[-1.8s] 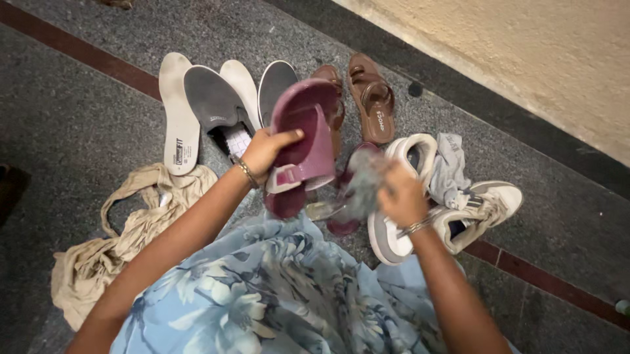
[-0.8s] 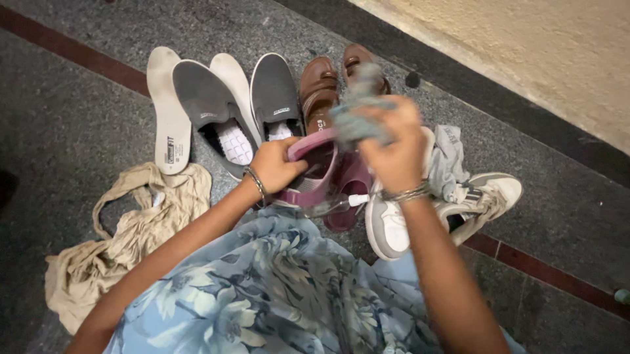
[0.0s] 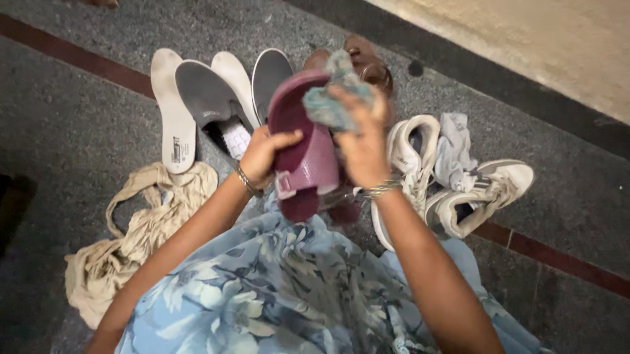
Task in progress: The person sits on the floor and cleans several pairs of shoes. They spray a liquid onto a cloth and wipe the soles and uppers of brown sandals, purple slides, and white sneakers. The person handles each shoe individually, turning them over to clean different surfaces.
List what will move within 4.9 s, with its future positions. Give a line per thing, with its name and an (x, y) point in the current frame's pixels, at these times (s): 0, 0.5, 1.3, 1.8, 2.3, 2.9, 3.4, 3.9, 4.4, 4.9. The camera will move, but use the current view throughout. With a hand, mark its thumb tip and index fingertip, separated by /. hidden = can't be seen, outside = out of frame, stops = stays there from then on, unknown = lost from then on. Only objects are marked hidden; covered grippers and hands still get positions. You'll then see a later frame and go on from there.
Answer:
purple slide sandal: (304, 148) (277, 121) (275, 115) (284, 145) (290, 155) (283, 142) (287, 145) (286, 143) (294, 145) (273, 128)
grey-blue cleaning cloth: (337, 96) (352, 159) (291, 139) (283, 137) (284, 121) (299, 200) (345, 125) (311, 134) (341, 134) (323, 190)
left hand: (298, 134)/(304, 130) (265, 105)/(275, 111) (277, 107)/(276, 105) (273, 118)/(305, 112) (264, 114)/(305, 122) (268, 119)/(273, 110) (268, 116)/(294, 119) (270, 115)/(293, 118) (262, 117)/(295, 114) (220, 94)/(262, 83)
right hand: (350, 138)/(345, 101) (374, 166)/(361, 145) (320, 150)/(319, 111) (300, 168)/(289, 136) (301, 146)/(291, 126) (318, 232)/(306, 225) (355, 148)/(352, 131) (328, 165)/(322, 145) (352, 125)/(353, 108) (333, 173)/(326, 153)

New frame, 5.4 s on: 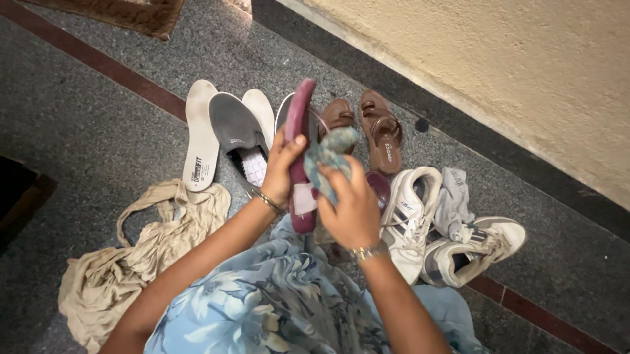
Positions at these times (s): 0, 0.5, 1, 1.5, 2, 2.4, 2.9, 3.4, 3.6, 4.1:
purple slide sandal: (301, 157) (334, 146) (303, 151) (285, 150) (300, 159) (318, 174) (322, 166) (323, 173) (321, 170) (312, 161)
grey-blue cleaning cloth: (330, 157) (363, 181) (338, 213) (336, 267) stops
small clear spray bottle: (342, 233) (342, 233) (344, 231) (344, 230) (370, 218) (376, 218) (363, 214) (360, 206) (367, 210) (356, 232)
left hand: (300, 142)/(303, 124) (293, 139)/(294, 115) (287, 128)/(287, 133) (272, 139)/(269, 137) (288, 144)/(285, 143) (311, 159)/(305, 159) (309, 159)/(307, 154) (311, 168)/(311, 159) (307, 164)/(308, 154) (295, 151)/(298, 145)
right hand: (325, 195)/(324, 168) (347, 172)/(360, 152) (333, 218)/(340, 201) (365, 221)/(364, 235) (413, 205)/(389, 198) (393, 174)/(371, 197) (361, 169)/(348, 194) (375, 156)/(359, 177) (387, 159)/(366, 183) (370, 183)/(352, 204)

